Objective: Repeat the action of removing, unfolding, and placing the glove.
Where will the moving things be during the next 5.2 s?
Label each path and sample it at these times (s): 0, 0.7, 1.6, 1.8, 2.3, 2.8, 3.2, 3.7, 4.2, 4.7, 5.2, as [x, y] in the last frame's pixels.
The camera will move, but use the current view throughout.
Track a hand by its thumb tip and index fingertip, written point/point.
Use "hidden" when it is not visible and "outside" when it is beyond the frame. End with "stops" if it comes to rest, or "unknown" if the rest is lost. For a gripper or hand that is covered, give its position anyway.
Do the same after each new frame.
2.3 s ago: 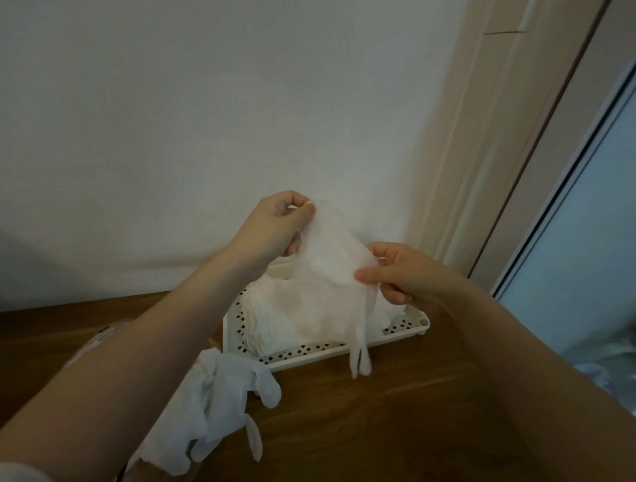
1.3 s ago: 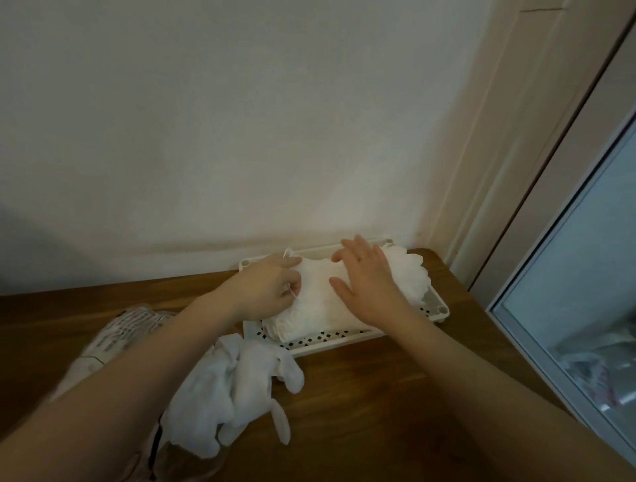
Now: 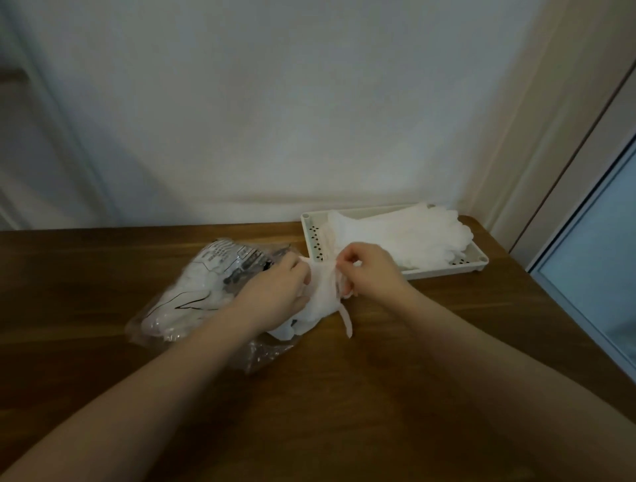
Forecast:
white disposable glove: [320, 288] [364, 279] [384, 274] [402, 253] [418, 236] [403, 239] [405, 231] [402, 216] [393, 239] [385, 247] [379, 245]
left hand: [309, 291]/[307, 277] [357, 280]/[349, 265] [384, 227]/[388, 220] [377, 215]/[384, 203] [393, 207]/[388, 204] [374, 198]/[393, 201] [387, 182]/[382, 162] [361, 198]/[378, 199] [339, 259]/[347, 245] [366, 250]/[344, 240] [344, 259]/[342, 231]
right hand: [340, 258]/[335, 265] [414, 243]/[413, 250] [398, 253]/[379, 243] [451, 243]/[414, 229] [462, 193]/[454, 200] [430, 196]/[429, 175] [435, 198]/[432, 198] [446, 204]/[440, 203] [371, 248]/[373, 219] [402, 251]/[412, 212] [401, 265]/[416, 221]

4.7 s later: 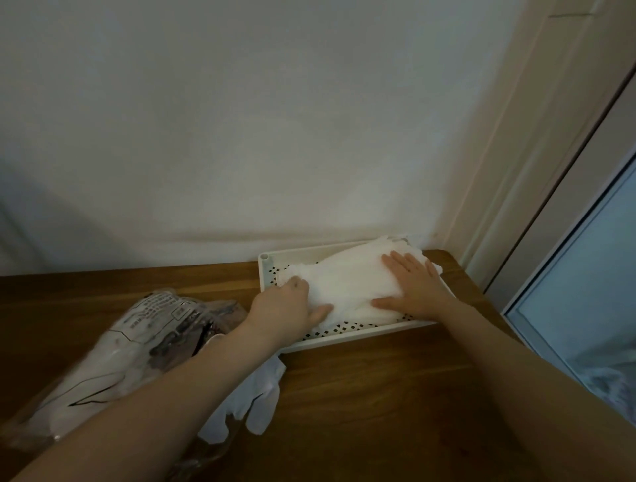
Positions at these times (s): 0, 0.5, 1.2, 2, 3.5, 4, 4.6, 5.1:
white disposable glove: [358, 280] [351, 277] [392, 260] [392, 260] [392, 260] [392, 260] hidden hidden
white disposable glove: hidden hidden [253, 376] [292, 341] [386, 333] [377, 303] [380, 268] [370, 276]
clear printed plastic bag: [129, 358] [129, 358] [129, 358] [136, 376] [133, 354] stops
left hand: [328, 302]/[305, 287] [304, 311]/[303, 277] [237, 343]/[242, 337] [238, 368]/[246, 357] [379, 316]/[361, 270] [386, 237]/[386, 264] [329, 268]/[332, 223] [318, 267]/[324, 247]
right hand: [370, 298]/[382, 251] [370, 314]/[386, 260] [231, 372]/[232, 346] [288, 305]/[271, 306] [349, 276]/[344, 259] [394, 302]/[374, 294] [394, 234]/[390, 233] [342, 276]/[342, 251]

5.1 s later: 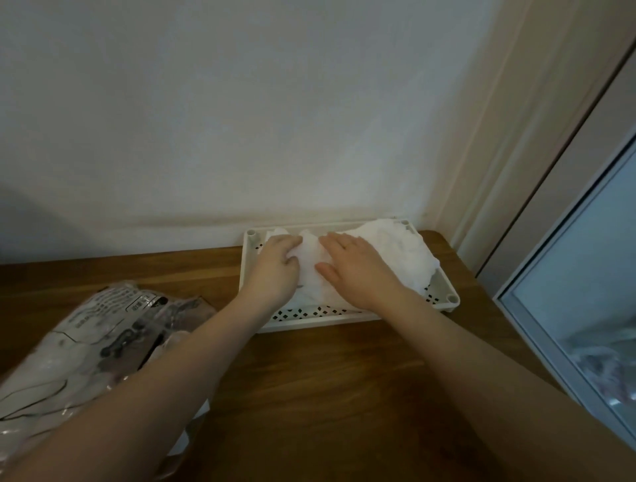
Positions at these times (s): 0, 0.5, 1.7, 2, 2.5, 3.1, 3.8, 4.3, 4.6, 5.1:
white disposable glove: [353, 260] [334, 262] [369, 249] stops
white disposable glove: hidden hidden outside outside [74, 446] outside outside outside [171, 473] outside
clear printed plastic bag: [94, 353] [94, 353] [81, 388] [39, 400] [67, 382] [44, 391] [75, 373] [100, 345] stops
bunch of white gloves: [55, 378] [55, 378] [60, 386] [30, 403] [71, 374] stops
left hand: [291, 252]/[300, 230] [274, 253]/[276, 235] [114, 320]/[118, 339] [179, 374]/[184, 328] [183, 330]/[199, 320] [210, 375]/[207, 329] [154, 341]/[180, 350] [215, 349]/[226, 311] [254, 334]/[255, 330] [297, 283]/[308, 291]
right hand: [319, 261]/[321, 234] [321, 260]/[326, 243] [145, 357]/[142, 343] [166, 334]/[200, 306] [244, 290]/[229, 302] [192, 321]/[181, 335] [242, 313]/[232, 333] [264, 281]/[251, 283] [310, 268]/[292, 283] [334, 308]/[328, 297]

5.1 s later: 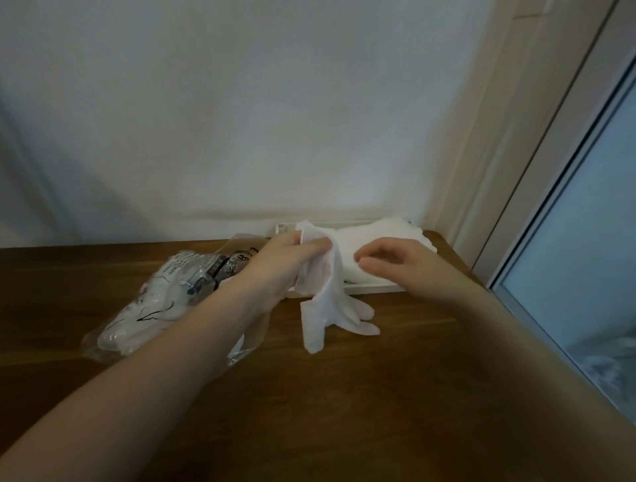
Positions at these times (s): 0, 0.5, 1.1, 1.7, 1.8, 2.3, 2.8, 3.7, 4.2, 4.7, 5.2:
white disposable glove: [324, 286] [372, 264] [372, 237] [365, 242] [364, 241] [398, 240] stops
white disposable glove: hidden [235, 284] [235, 284] [235, 284] [235, 284] [235, 316] [262, 294] [351, 277] [376, 282] [327, 317] [357, 287]
clear printed plastic bag: [169, 298] [169, 298] [169, 298] [169, 298] [169, 298] [166, 311] [172, 304] [173, 288] stops
left hand: [331, 240]/[338, 246] [350, 214]/[351, 224] [327, 211]/[316, 215] [305, 246]/[308, 226] [307, 247]/[310, 233] [234, 273]/[254, 269] [241, 280]/[250, 294] [322, 300]/[329, 270] [325, 282]/[329, 277] [334, 255]/[344, 261] [329, 236]/[337, 244]
right hand: [356, 258]/[351, 255] [388, 265]/[388, 273] [403, 213]/[399, 211] [364, 272]/[380, 238] [361, 254]/[377, 236] [244, 301]/[236, 273] [269, 266]/[265, 269] [343, 254]/[342, 265] [392, 255]/[376, 257] [330, 291]/[327, 253] [378, 275]/[348, 275]

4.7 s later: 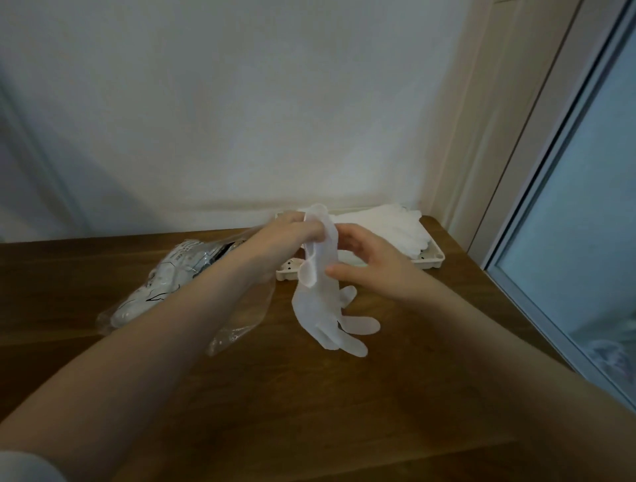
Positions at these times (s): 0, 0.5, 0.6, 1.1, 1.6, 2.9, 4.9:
white disposable glove: [320, 288] [346, 259] [353, 259] [360, 224] [378, 174] [343, 231] [362, 232]
clear printed plastic bag: [174, 278] [174, 278] [174, 278] [174, 278] [174, 278] [174, 278] [196, 281]
left hand: [326, 231]/[335, 237] [321, 214]/[328, 221] [322, 207]/[329, 213] [341, 177]/[341, 189] [349, 148]/[345, 164] [320, 221]/[325, 217] [189, 247]/[196, 251]
right hand: [322, 264]/[319, 230] [363, 242]/[338, 248] [377, 236]/[349, 247] [394, 211]/[399, 219] [417, 161]/[411, 173] [345, 215]/[347, 215] unknown

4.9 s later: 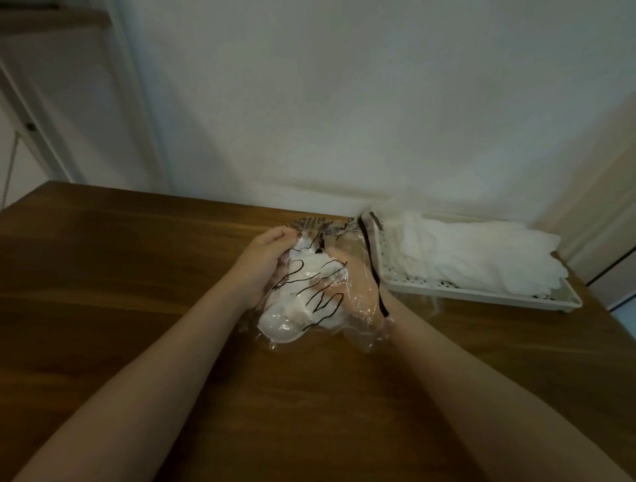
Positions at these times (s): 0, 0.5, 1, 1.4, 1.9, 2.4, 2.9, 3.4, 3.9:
white disposable glove: hidden hidden [373, 281] [385, 273] [420, 278] [479, 290] [444, 323] [487, 318] [450, 308]
clear printed plastic bag: [313, 283] [312, 280] [261, 263] stops
bunch of white gloves: hidden [342, 293] [345, 312] [333, 312] [311, 304] [309, 286] stops
left hand: [295, 235]/[303, 243] [285, 220]/[288, 201] [360, 273]/[361, 271] [344, 295]/[349, 309] [364, 296]/[333, 294] [483, 334]/[463, 268] [473, 291]/[449, 311] [520, 267]/[543, 227] [492, 246]/[502, 210]

